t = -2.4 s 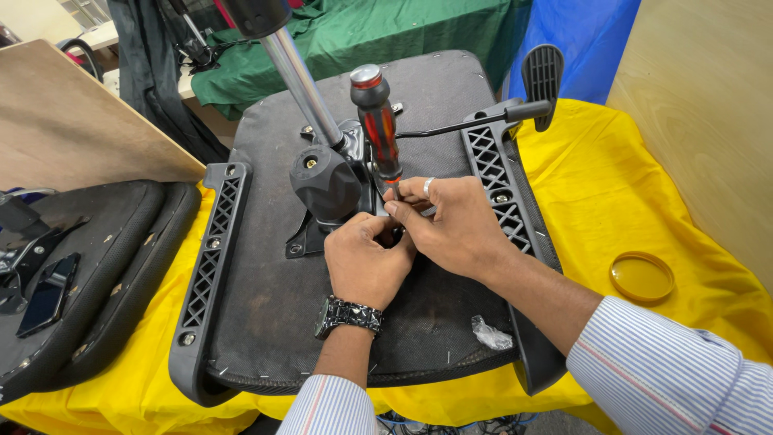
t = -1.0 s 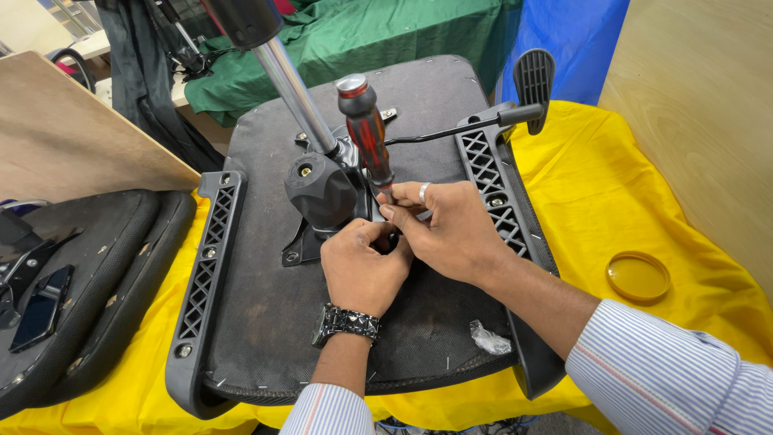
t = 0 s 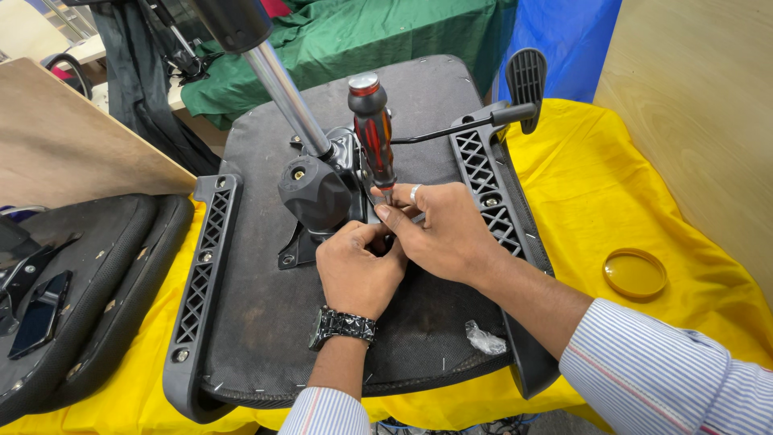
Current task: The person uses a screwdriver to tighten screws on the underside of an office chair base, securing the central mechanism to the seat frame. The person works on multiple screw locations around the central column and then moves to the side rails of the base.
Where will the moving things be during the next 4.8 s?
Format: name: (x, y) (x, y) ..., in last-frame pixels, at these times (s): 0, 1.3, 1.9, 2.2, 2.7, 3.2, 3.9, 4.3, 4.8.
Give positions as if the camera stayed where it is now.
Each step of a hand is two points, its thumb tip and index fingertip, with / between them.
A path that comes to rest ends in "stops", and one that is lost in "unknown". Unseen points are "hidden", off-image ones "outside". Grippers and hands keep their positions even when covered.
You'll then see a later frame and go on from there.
red and black screwdriver: (378, 150) (352, 154) (372, 157) (366, 158) (373, 158) (365, 149) stops

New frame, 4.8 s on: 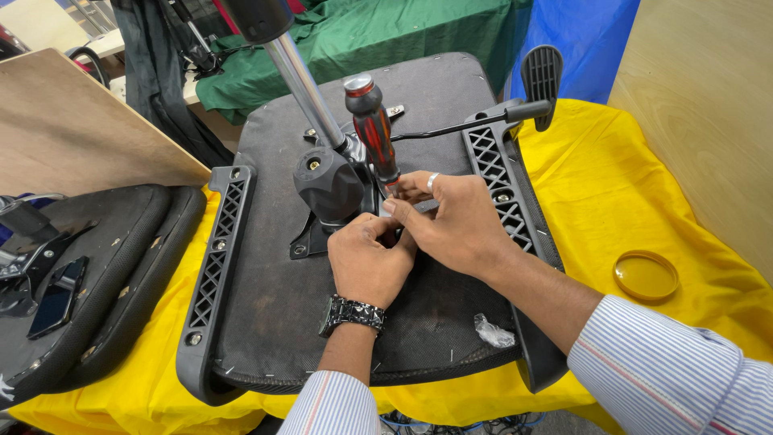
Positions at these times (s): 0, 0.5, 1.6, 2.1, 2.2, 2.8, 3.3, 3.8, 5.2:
red and black screwdriver: (379, 147) (372, 166) (391, 153) (390, 155) (392, 160) (386, 157) (386, 153) (378, 148) (391, 148)
right hand: (393, 205)/(396, 187) (391, 214)/(394, 200) (389, 208)/(396, 198) (393, 207)/(392, 197) (395, 207)/(392, 199) (391, 211)/(395, 200) (388, 213)/(392, 201) (393, 210)/(393, 194) (389, 194)/(391, 153)

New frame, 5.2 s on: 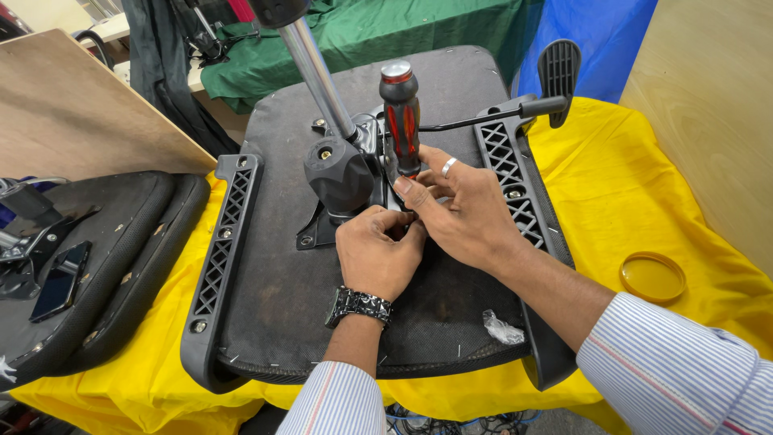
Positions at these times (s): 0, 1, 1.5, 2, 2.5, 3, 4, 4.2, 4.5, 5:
red and black screwdriver: (405, 138) (410, 142) (407, 153) (417, 151) (434, 145) (425, 139) (399, 142) (399, 138) stops
right hand: (401, 185)/(403, 144) (404, 182)/(406, 150) (404, 188)/(404, 162) (397, 186)/(415, 173) (401, 176)/(424, 175) (408, 174)/(418, 158) (394, 179)/(400, 147) (397, 178)/(401, 146) (398, 180)/(396, 155) (394, 175)/(393, 147)

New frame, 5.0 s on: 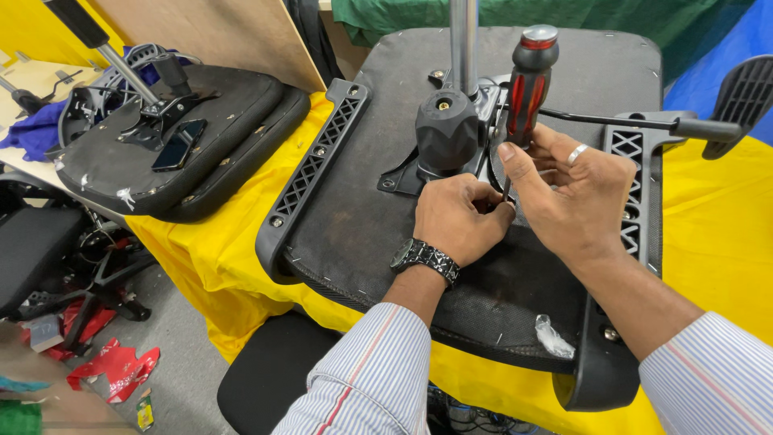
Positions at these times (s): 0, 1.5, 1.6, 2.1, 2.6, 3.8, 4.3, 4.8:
red and black screwdriver: (523, 109) (544, 110) (544, 109) (518, 115) (518, 119) (517, 121) (498, 140) (527, 129)
left hand: (509, 210)/(497, 205) (517, 212)/(507, 201) (518, 212)/(507, 204) (514, 212)/(499, 206) (513, 207)/(497, 207) (512, 209)/(494, 212) (527, 207)/(515, 195) (513, 214)/(496, 217)
right hand: (508, 148)/(518, 118) (531, 150)/(527, 127) (532, 151)/(529, 126) (504, 159)/(523, 124) (514, 158)/(510, 138) (505, 161)/(519, 127) (490, 175)/(511, 144) (503, 163)/(522, 141)

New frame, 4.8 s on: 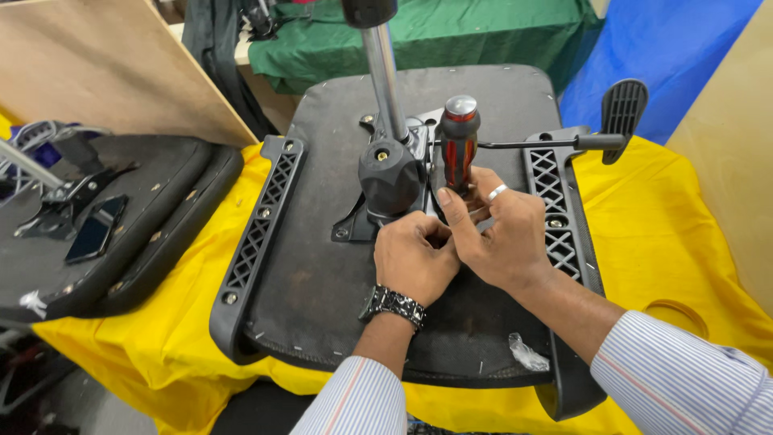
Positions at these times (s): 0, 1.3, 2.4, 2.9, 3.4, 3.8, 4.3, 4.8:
right hand: (443, 195)/(455, 173) (438, 179)/(456, 150) (438, 196)/(449, 166) (438, 204)/(452, 175) (431, 194)/(455, 166) (426, 191)/(450, 162) (421, 188)/(450, 165) (435, 190)/(453, 166)

